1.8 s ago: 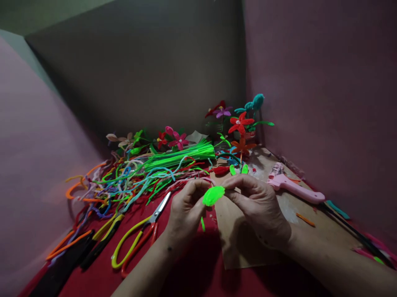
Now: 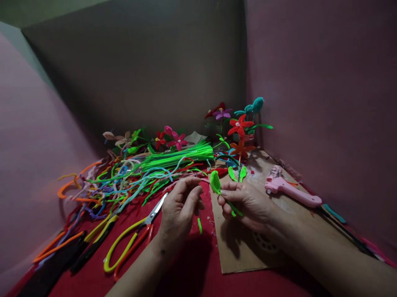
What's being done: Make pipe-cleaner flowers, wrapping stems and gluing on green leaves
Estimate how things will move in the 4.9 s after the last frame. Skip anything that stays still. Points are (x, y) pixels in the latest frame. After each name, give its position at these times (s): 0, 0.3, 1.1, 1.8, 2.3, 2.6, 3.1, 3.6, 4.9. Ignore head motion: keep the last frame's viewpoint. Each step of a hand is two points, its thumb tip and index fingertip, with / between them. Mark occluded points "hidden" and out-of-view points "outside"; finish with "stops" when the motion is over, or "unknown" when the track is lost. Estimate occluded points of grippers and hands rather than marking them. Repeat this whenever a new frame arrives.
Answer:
green pipe-cleaner leaf: (215, 182) (228, 182) (210, 184) (209, 184) (209, 186) (207, 187) (212, 188) (219, 189) (220, 186)
left hand: (201, 188)/(202, 183) (204, 189)/(205, 186) (217, 194)/(217, 199) (218, 195)/(219, 201) (219, 197)/(216, 202) (218, 196)/(217, 201) (220, 198)/(219, 200) (224, 199)/(218, 192) (218, 193)/(217, 196)
right hand: (219, 195)/(221, 193) (226, 198)/(228, 197) (215, 197)/(209, 183) (217, 201)/(209, 198) (217, 207)/(214, 202) (217, 206)/(211, 201) (216, 191)/(216, 186) (219, 189)/(222, 190) (222, 190)/(224, 190)

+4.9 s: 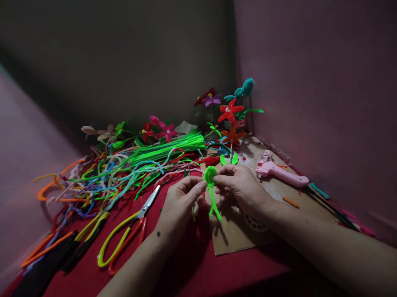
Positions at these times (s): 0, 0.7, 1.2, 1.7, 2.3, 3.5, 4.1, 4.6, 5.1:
green pipe-cleaner leaf: (210, 175) (212, 172) (188, 167) (191, 169) (195, 175) hidden hidden hidden hidden
green pipe-cleaner leaf: (223, 160) (223, 160) (223, 160) (223, 160) (223, 160) (221, 154) (227, 153) (209, 165) (196, 165)
pink hot glue gun: (274, 170) (274, 170) (274, 170) (274, 170) (274, 170) (274, 170) (274, 170) (274, 170) (267, 167)
left hand: (208, 182)/(207, 185) (210, 183)/(205, 187) (191, 179)/(188, 187) (186, 181)/(184, 190) (192, 184)/(187, 189) (224, 157)/(221, 156) (231, 161)/(227, 166) (214, 174)/(209, 174) (203, 174)/(200, 175)
right hand: (212, 179)/(214, 178) (213, 177)/(217, 176) (227, 159)/(228, 158) (229, 157)/(230, 156) (236, 149)/(236, 148) (244, 139)/(244, 139) (232, 148)/(230, 149) (256, 154)/(252, 148) (276, 174)/(271, 158)

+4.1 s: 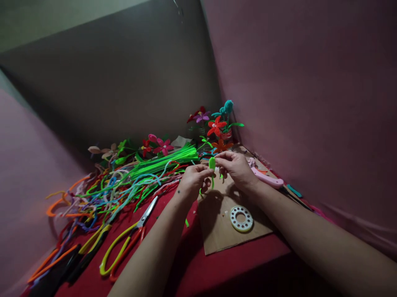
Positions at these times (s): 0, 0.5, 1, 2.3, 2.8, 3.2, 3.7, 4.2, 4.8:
green pipe-cleaner leaf: (212, 163) (198, 175) (187, 175) (197, 182) (199, 183) (200, 183) (201, 183) (199, 182) (175, 174)
pink hot glue gun: (260, 175) (260, 175) (251, 173) (236, 196) (242, 192) (240, 194) (242, 194) (236, 197) (203, 157)
left hand: (216, 170)/(213, 175) (202, 182)/(198, 182) (192, 183)/(190, 183) (200, 190)/(192, 196) (202, 191)/(193, 199) (202, 192)/(195, 199) (202, 192)/(196, 198) (201, 191)/(195, 198) (179, 183)/(177, 181)
right hand: (216, 159)/(215, 160) (238, 162)/(236, 157) (258, 179)/(254, 165) (230, 209)/(220, 187) (239, 209)/(230, 189) (236, 209)/(226, 188) (237, 209)/(228, 190) (230, 211)/(220, 190) (201, 167)/(194, 170)

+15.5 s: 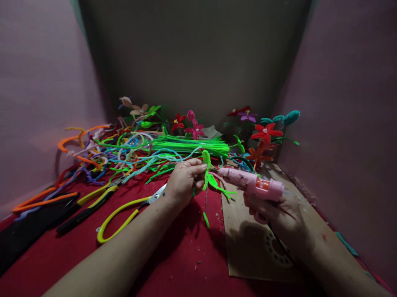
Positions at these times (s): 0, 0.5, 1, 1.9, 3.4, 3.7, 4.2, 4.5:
green pipe-cleaner leaf: (207, 158) (207, 158) (203, 156) (209, 161) (225, 173) stops
green pipe-cleaner leaf: hidden hidden (260, 178) (255, 174) (232, 176) stops
pink hot glue gun: (253, 186) (251, 186) (289, 167) (309, 201) stops
left hand: (210, 167)/(204, 169) (211, 167)/(205, 171) (208, 166)/(200, 165) (213, 171)/(207, 171) (223, 181)/(218, 189) stops
right hand: (248, 197)/(237, 182) (248, 199)/(239, 193) (287, 178)/(286, 156) (251, 176)/(253, 173) (233, 176)/(230, 180) (234, 177)/(229, 179) (234, 178)/(230, 179) (234, 178)/(233, 181)

